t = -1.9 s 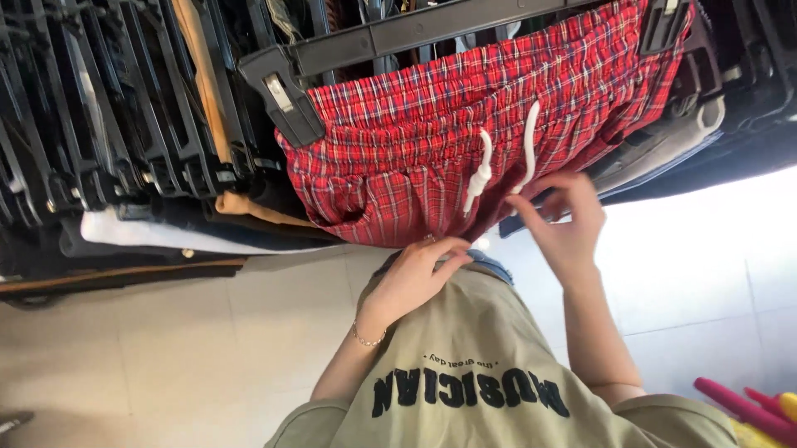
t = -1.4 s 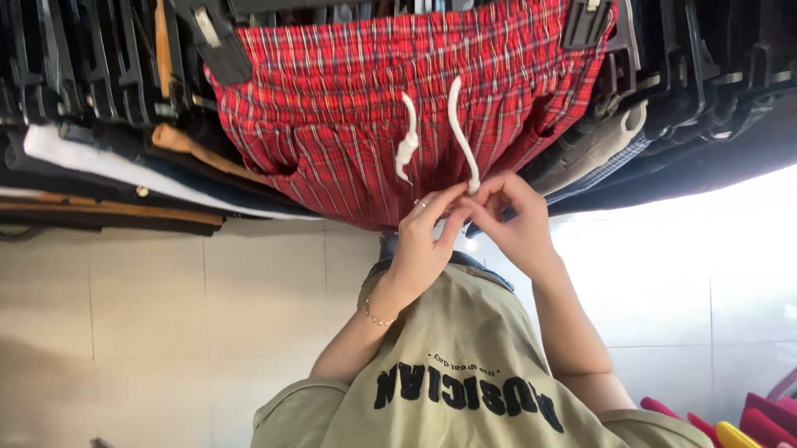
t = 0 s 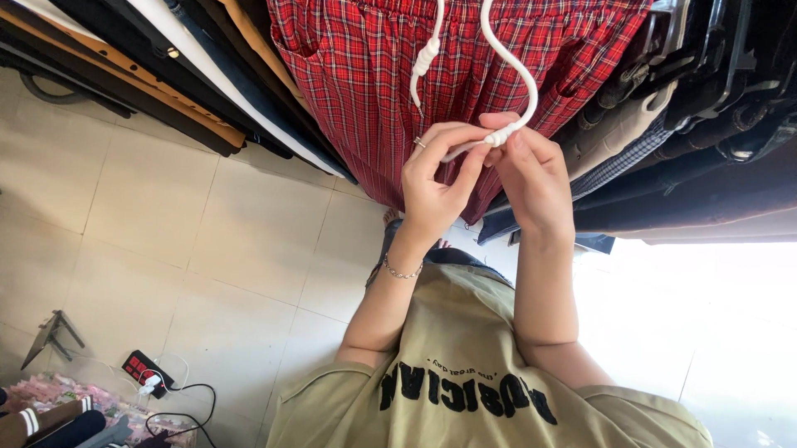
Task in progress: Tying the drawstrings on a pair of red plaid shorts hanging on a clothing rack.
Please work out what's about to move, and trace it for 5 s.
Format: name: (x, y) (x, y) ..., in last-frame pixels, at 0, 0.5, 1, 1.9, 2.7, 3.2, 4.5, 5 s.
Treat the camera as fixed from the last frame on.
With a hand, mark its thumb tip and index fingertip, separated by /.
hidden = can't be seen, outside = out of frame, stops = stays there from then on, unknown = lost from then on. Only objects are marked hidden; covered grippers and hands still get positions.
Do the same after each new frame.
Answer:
white drawstring end: (529, 106) (528, 105) (529, 93) (526, 118) (518, 89) (515, 79) (490, 97) (500, 97)
left hand: (488, 142)/(488, 131) (490, 141)/(487, 133) (494, 148)/(496, 145) (510, 178)/(506, 184) (502, 149)/(499, 144) (486, 120)/(483, 112) (468, 112)/(478, 97) (486, 111)/(499, 102)
right hand: (510, 131)/(478, 124) (504, 136)/(498, 116) (515, 126)/(495, 126) (570, 104)/(582, 143) (522, 118)/(516, 101) (526, 93)/(520, 88) (507, 88)/(500, 83) (507, 87)/(511, 92)

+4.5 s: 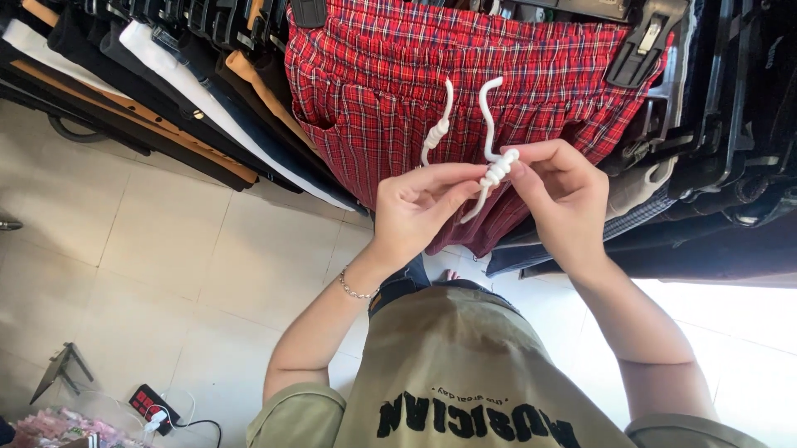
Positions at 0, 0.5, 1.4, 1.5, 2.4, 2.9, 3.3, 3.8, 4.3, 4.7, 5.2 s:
white drawstring end: (496, 159) (506, 161) (499, 159) (498, 158) (509, 150) (511, 156) (519, 150) (521, 144) (523, 131) (515, 132) (515, 170)
left hand: (476, 183)/(485, 170) (492, 184)/(504, 178) (483, 168)/(490, 158) (479, 165)/(484, 160) (474, 185)/(478, 183) (483, 191)/(500, 196) (476, 193)/(475, 202) (472, 180)/(472, 177) (488, 180)/(486, 177) (484, 179)/(480, 177) (493, 190)/(494, 187)
right hand: (511, 160)/(505, 154) (512, 160)/(516, 164) (515, 165)/(513, 169) (522, 163)/(523, 164) (517, 170)/(514, 156) (507, 157)/(496, 160) (531, 131)/(542, 130) (521, 169)/(524, 160) (514, 186)/(507, 170) (503, 177)/(513, 165) (529, 168)/(542, 159)

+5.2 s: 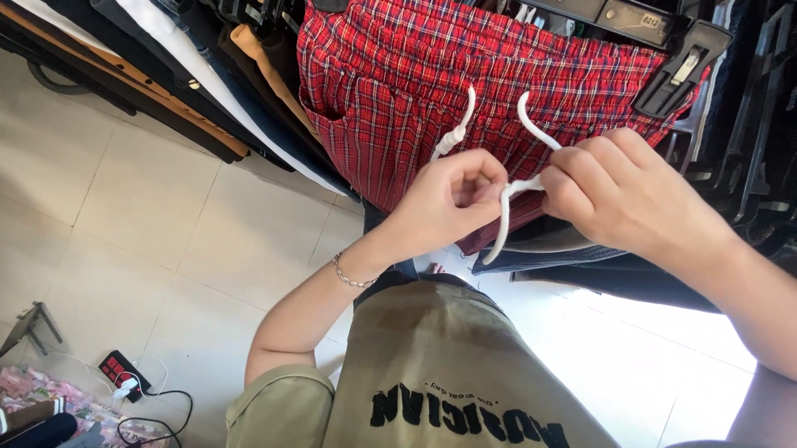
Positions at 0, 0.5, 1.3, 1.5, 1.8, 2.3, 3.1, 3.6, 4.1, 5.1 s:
white drawstring end: (526, 184) (533, 158) (508, 187) (512, 191) (510, 192) (514, 189) (490, 191) (492, 195) (490, 208) (500, 207)
left hand: (501, 202)/(502, 200) (501, 197)/(501, 196) (501, 192)/(500, 181) (508, 196)/(508, 180) (508, 192)/(504, 182) (501, 208)/(499, 194) (471, 198)/(471, 186) (482, 233)/(481, 224) (488, 246)/(482, 245) (486, 239)/(491, 246)
right hand: (539, 184)/(554, 176) (520, 204)/(526, 189) (523, 183)/(510, 176) (523, 192)/(510, 184) (522, 197)/(511, 185) (529, 192)/(523, 190) (700, 139)/(641, 133) (501, 219)/(494, 200) (492, 240)/(489, 232) (506, 227)/(511, 225)

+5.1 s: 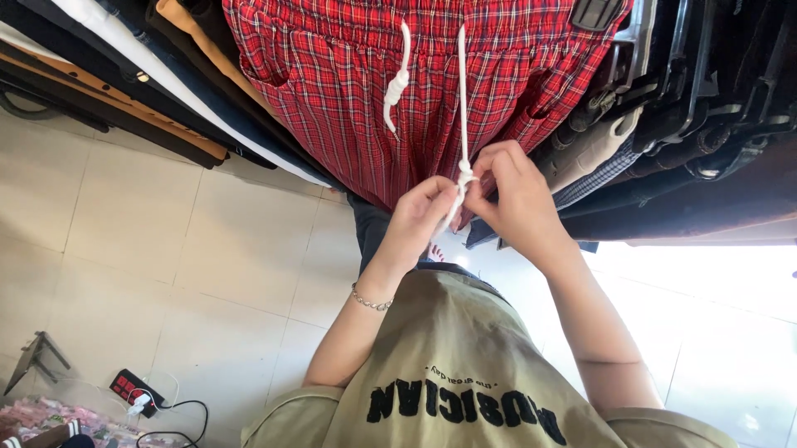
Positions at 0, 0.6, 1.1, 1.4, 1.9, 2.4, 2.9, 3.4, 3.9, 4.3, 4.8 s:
white drawstring end: (464, 159) (452, 167) (460, 169) (458, 171) (461, 170) (449, 174) (451, 172) (467, 171) (462, 178) (452, 179) (450, 173)
left hand: (455, 194)/(461, 200) (441, 192)/(446, 206) (457, 207)/(462, 229) (446, 211)/(451, 230) (452, 187)/(458, 173) (463, 187)/(464, 182) (470, 186)/(465, 173) (469, 189)/(470, 175) (460, 197)/(458, 184) (454, 196)/(447, 202) (433, 192)/(412, 205)
right hand: (475, 181)/(478, 176) (488, 149)/(487, 139) (458, 194)/(448, 185) (451, 199)/(454, 187) (452, 193)/(465, 190) (456, 214)/(477, 230) (480, 198)/(495, 211) (483, 197)/(478, 208) (504, 174)/(494, 190) (501, 177)/(496, 189) (509, 165)/(483, 178)

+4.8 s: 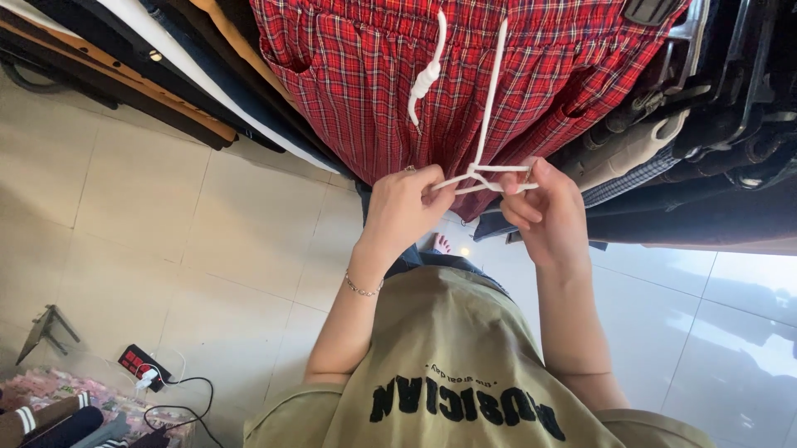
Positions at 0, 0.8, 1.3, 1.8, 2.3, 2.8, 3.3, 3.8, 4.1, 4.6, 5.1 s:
white drawstring end: (474, 168) (497, 153) (468, 169) (475, 195) (481, 116) (474, 128) (475, 126) (464, 122) stops
left hand: (455, 187)/(432, 200) (461, 179)/(483, 158) (482, 183)/(480, 172) (375, 221)/(378, 219) (360, 202)/(356, 186) (415, 181)/(429, 170) (445, 157)/(464, 144) (460, 137)/(479, 131) (440, 117)/(440, 103) (427, 74)/(439, 61) (432, 63)/(451, 82)
right hand: (537, 162)/(509, 175) (521, 174)/(494, 188) (457, 255)/(451, 248) (451, 247)/(446, 249) (539, 162)/(530, 172) (458, 90)/(489, 84) (457, 196)/(444, 207) (459, 241)/(452, 255) (464, 249)/(464, 262) (476, 246)/(472, 261) (476, 245)/(476, 268)

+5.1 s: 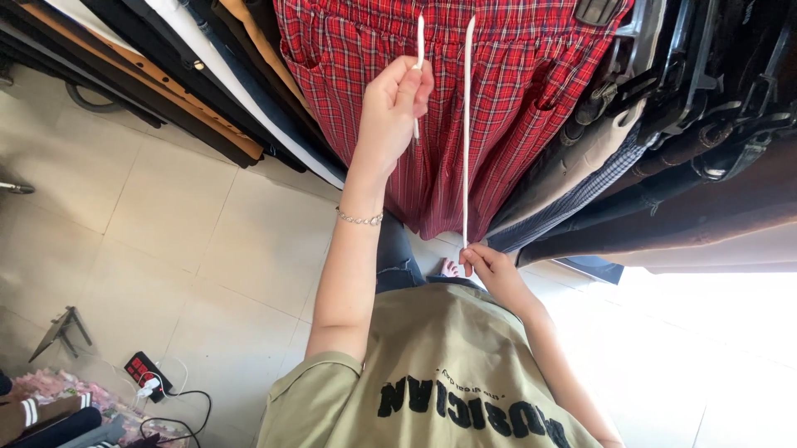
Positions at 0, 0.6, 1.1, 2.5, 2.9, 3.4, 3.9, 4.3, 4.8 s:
white drawstring end: (466, 134) (465, 140) (471, 140) (474, 144) (473, 141) (473, 141) (471, 142) (466, 151) (464, 134)
white drawstring end: (417, 72) (428, 81) (420, 90) (426, 86) (419, 75) (408, 71) (412, 60) (411, 73) (411, 73)
left hand: (420, 70)/(436, 86) (419, 70)/(427, 88) (408, 91)/(444, 82) (423, 93)/(446, 70) (435, 85)/(426, 65) (413, 80)/(425, 77) (413, 66)/(426, 82) (434, 118)/(432, 99) (465, 137)/(479, 133)
right hand: (468, 251)/(468, 273) (467, 241)/(462, 256) (467, 241)/(461, 257) (464, 249)/(457, 266) (462, 249)/(455, 266) (462, 249)/(455, 264) (461, 248)/(454, 263) (459, 256)/(452, 270) (487, 210)/(484, 206)

